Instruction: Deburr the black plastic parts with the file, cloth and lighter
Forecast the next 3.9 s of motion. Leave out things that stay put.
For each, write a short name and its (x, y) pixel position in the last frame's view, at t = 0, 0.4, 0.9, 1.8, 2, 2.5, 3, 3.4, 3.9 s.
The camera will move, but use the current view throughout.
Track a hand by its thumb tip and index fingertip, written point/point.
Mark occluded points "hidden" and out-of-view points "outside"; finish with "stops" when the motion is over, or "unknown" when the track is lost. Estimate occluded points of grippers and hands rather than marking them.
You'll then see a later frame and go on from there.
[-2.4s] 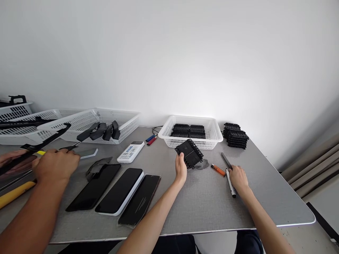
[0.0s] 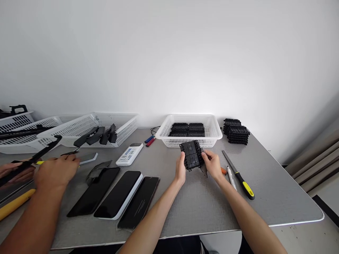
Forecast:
small grey cloth: (204, 166) (207, 165) (205, 149) (203, 146) (201, 160) (202, 146) (210, 189) (202, 149) (202, 163)
left hand: (183, 151)/(190, 150) (179, 150)/(194, 149) (184, 151)/(198, 152) (181, 150)/(194, 150) (178, 151)/(190, 150) (183, 151)/(196, 150) (185, 151)/(197, 152) (188, 153)/(198, 151) (184, 153)/(196, 153)
right hand: (202, 154)/(198, 155) (203, 154)/(199, 157) (206, 155)/(201, 145) (205, 156)/(199, 144) (205, 173)/(197, 159) (206, 154)/(200, 143) (209, 171)/(201, 167) (203, 157)/(199, 147) (201, 175)/(198, 162)

